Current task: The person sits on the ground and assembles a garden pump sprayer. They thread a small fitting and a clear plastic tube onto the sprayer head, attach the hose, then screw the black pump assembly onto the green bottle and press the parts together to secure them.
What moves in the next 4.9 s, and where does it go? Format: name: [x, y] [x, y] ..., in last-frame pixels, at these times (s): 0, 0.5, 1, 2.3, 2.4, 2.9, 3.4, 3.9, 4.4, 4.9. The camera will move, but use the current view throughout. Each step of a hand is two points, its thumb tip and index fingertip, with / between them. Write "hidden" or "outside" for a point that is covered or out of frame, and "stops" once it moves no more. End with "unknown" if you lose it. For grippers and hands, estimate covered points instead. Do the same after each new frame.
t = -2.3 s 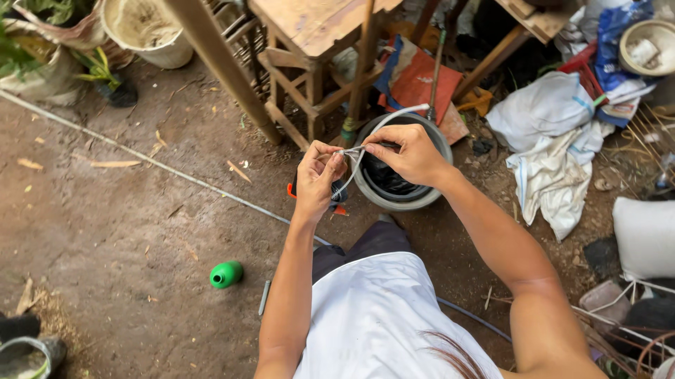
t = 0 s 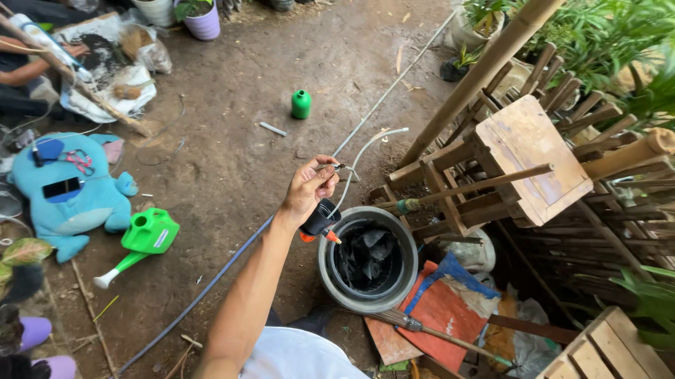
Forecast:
black and orange sprayer head with pump rod and dip tube: [320, 219] [327, 222] [344, 218] [314, 193] [316, 194] [321, 201] [317, 195] [334, 165] [347, 164] [376, 189]
orange-handled scissors: hidden hidden hidden [331, 226] [334, 223] [358, 217] [347, 200] [374, 180] [405, 188] [427, 212]
thin grey strip: [353, 175] [374, 209] [383, 183] [358, 170] [361, 175] [351, 188] [345, 183] hidden hidden hidden
left hand: [332, 169]/[336, 165] [335, 173]/[341, 169] [352, 168]/[360, 163] [326, 148]/[335, 144] [332, 155]/[340, 150] [349, 172]/[357, 167] [344, 159]/[353, 155] [359, 119]/[366, 116] [378, 115]/[383, 113] [408, 149]/[411, 143]

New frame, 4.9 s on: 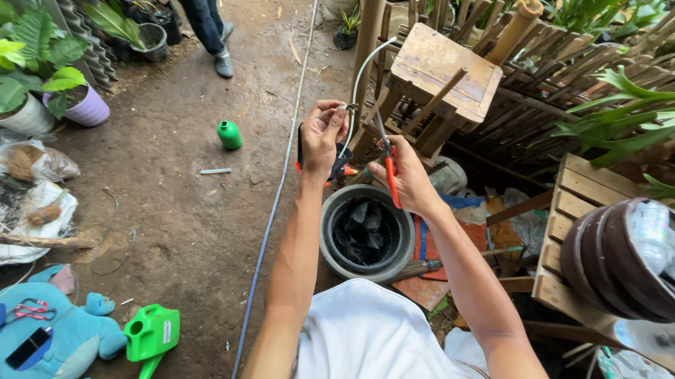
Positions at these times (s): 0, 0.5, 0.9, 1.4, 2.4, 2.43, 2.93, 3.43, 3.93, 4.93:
black and orange sprayer head with pump rod and dip tube: [336, 161] [361, 170] [359, 167] [378, 182] [347, 192] [344, 188] [258, 155] [182, 129] [187, 78] [201, 104]
orange-handled scissors: [388, 156] [420, 169] [421, 169] [483, 177] [674, 289] outside hidden hidden hidden hidden
left hand: [343, 112]/[343, 107] [405, 145]/[403, 136] [408, 147]/[404, 138] [390, 145]/[391, 137] [352, 155]/[350, 149] [349, 154]/[347, 148] [286, 130]/[288, 122] [215, 103]/[216, 98] [216, 60]/[216, 58] [227, 93]/[227, 94]
right hand: [370, 167]/[382, 146] [402, 177]/[418, 154] [402, 177]/[419, 160] [474, 180]/[483, 175] [650, 251]/[659, 248] [645, 242]/[653, 236] [294, 136]/[296, 123] [213, 93]/[217, 90] [219, 53]/[219, 57] [235, 95]/[231, 98]

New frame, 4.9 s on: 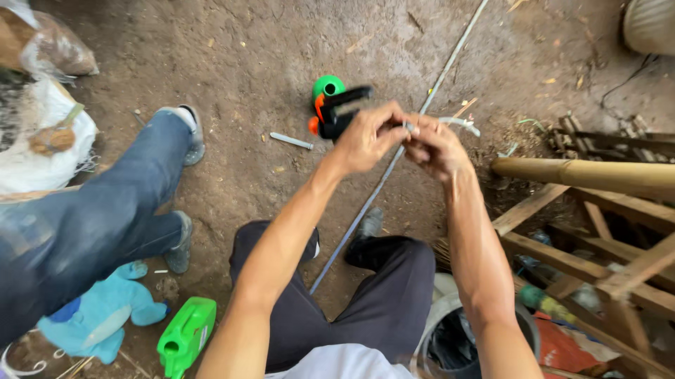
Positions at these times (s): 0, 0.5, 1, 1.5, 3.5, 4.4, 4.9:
black and orange sprayer head with pump rod and dip tube: [337, 122] [323, 92] [323, 97] [309, 103] [345, 82] [392, 76] [397, 78]
translucent plastic pump cylinder: [291, 141] [291, 141] [291, 141] [291, 141] [291, 141] [293, 133] [310, 103]
right hand: [416, 130]/[401, 124] [381, 76]/[390, 90] [378, 80]/[386, 87] [367, 96]/[368, 100] [353, 84]/[355, 76] [400, 82]/[403, 73] [403, 87]/[407, 67]

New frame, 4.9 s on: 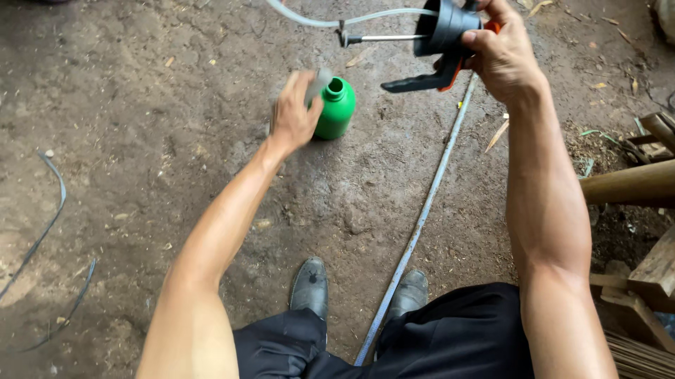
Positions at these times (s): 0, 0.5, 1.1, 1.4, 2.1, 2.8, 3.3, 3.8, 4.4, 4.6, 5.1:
black and orange sprayer head with pump rod and dip tube: [449, 28] [459, 28] [459, 36] [451, 47] [444, 30] [436, 34] [423, 43] [443, 76] [445, 107] [446, 107] [451, 105]
translucent plastic pump cylinder: [309, 93] [288, 68] [281, 73] [282, 74] [270, 77] [266, 84] [262, 78] [280, 85] stops
left hand: [318, 97]/[315, 79] [332, 65]/[324, 52] [332, 69]/[323, 57] [339, 90]/[325, 72] [349, 83]/[315, 77] [340, 78]/[307, 81] [335, 67]/[305, 73] [350, 92]/[321, 96] [351, 100]/[328, 98] stops
right hand: [463, 39]/[465, 7] [470, 38]/[478, 12] [467, 41]/[477, 16] [464, 48]/[467, 21] [458, 33]/[464, 12] [446, 38]/[459, 12] [434, 44]/[461, 20] [451, 88]/[493, 64] [451, 114]/[486, 97] [450, 114]/[485, 98] [456, 112]/[492, 98]

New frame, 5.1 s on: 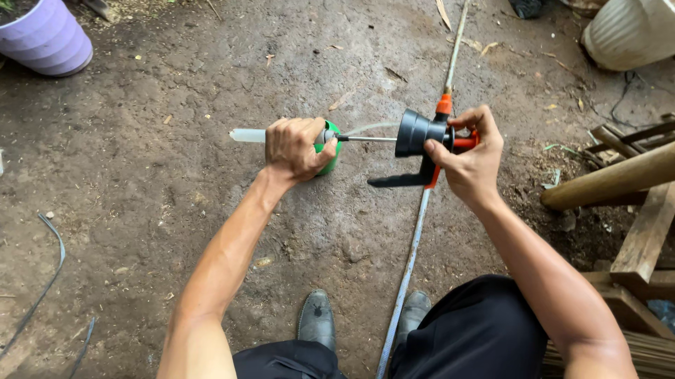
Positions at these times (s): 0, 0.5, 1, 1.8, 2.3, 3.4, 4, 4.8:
black and orange sprayer head with pump rod and dip tube: [423, 136] [425, 140] [425, 138] [426, 136] [419, 141] [410, 146] [412, 144] [390, 159]
translucent plastic pump cylinder: [282, 136] [284, 140] [287, 138] [285, 133] [276, 134] [273, 138] [280, 137] [310, 146]
left hand: [338, 139]/[316, 143] [337, 148]/[325, 145] [338, 145]/[321, 142] [336, 145]/[319, 144] [331, 142]/[315, 144] [327, 138]/[309, 146] [338, 146]/[314, 149] [375, 190]/[339, 155]
right hand: [427, 141]/[455, 127] [430, 140]/[454, 127] [432, 136]/[457, 127] [431, 137]/[456, 125] [423, 147]/[452, 134] [416, 154]/[445, 144] [415, 153]/[446, 145] [392, 171]/[425, 152]

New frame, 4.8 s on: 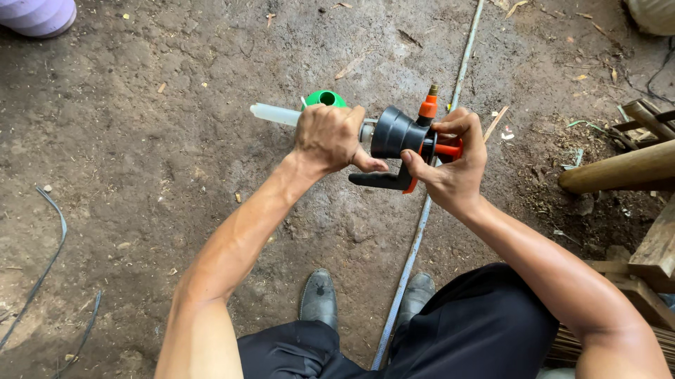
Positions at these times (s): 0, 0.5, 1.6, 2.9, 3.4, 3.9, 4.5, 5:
black and orange sprayer head with pump rod and dip tube: [402, 137] [449, 108] [403, 127] [395, 121] [396, 123] [404, 122] [405, 121] [401, 129]
translucent plastic pump cylinder: [313, 120] [350, 115] [314, 140] hidden hidden hidden hidden [365, 185]
left hand: [384, 171]/[345, 130] [357, 130]/[324, 115] [375, 163]/[360, 93] [404, 152]/[414, 94] [404, 148]/[410, 99] [428, 135]/[419, 88] [418, 121]/[418, 85] [411, 111]/[411, 94]
right hand: [404, 151]/[442, 130] [497, 95]/[492, 95] [441, 128]/[449, 102] [435, 126]/[406, 124] [438, 132]/[406, 132] [440, 125]/[418, 126] [442, 117]/[422, 135] [442, 116]/[429, 141]

